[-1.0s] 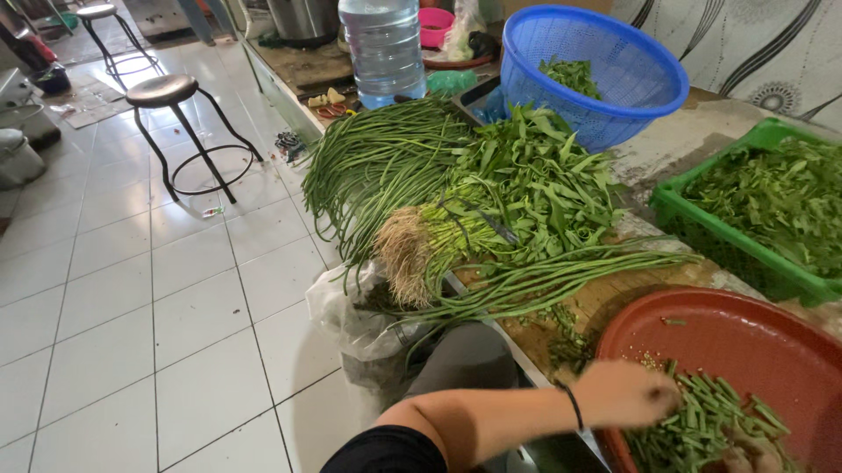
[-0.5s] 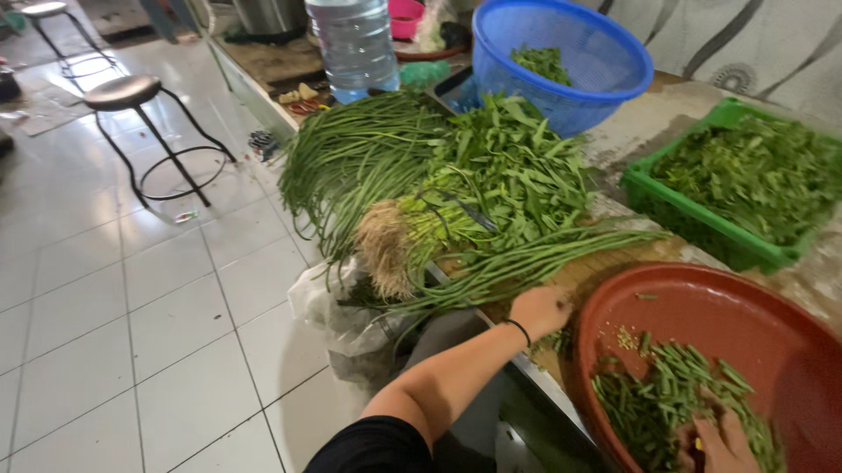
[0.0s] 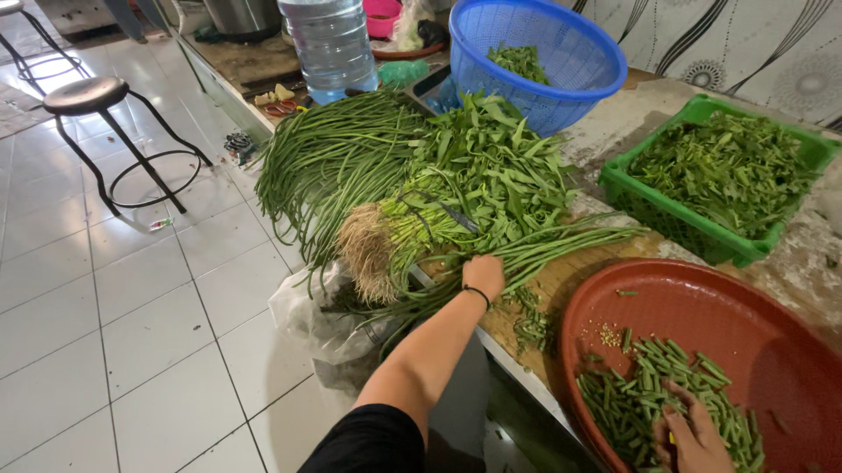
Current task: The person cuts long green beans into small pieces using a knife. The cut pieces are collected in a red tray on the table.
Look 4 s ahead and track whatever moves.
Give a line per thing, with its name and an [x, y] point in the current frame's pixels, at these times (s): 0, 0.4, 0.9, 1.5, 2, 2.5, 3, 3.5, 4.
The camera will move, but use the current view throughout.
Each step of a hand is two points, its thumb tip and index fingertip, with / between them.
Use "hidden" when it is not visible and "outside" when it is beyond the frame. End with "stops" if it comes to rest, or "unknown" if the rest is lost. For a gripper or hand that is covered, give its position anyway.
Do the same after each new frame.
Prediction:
knife with black and yellow handle: [671, 438] [675, 407] [672, 395] [531, 381] [485, 372] [494, 369] [505, 367] [518, 364] [523, 355]
small bunch of long green beans: [489, 273] [486, 262] [548, 196] [488, 336] [488, 330] [438, 329] [446, 341] [449, 344] [467, 350]
left hand: [499, 266]/[499, 265] [505, 250]/[501, 241] [539, 172]/[537, 170] [464, 348]/[466, 333] [474, 324]/[486, 336] [473, 250]/[488, 249] [471, 263]/[482, 258] [489, 279]/[490, 271] [496, 281]/[498, 273]
right hand: [666, 397]/[664, 380] [656, 373]/[655, 351] [642, 367]/[657, 337] [518, 363]/[532, 345] [467, 370]/[467, 348] [401, 417]/[399, 379] [510, 331]/[520, 293] [503, 298]/[506, 271] [517, 295]/[518, 284]

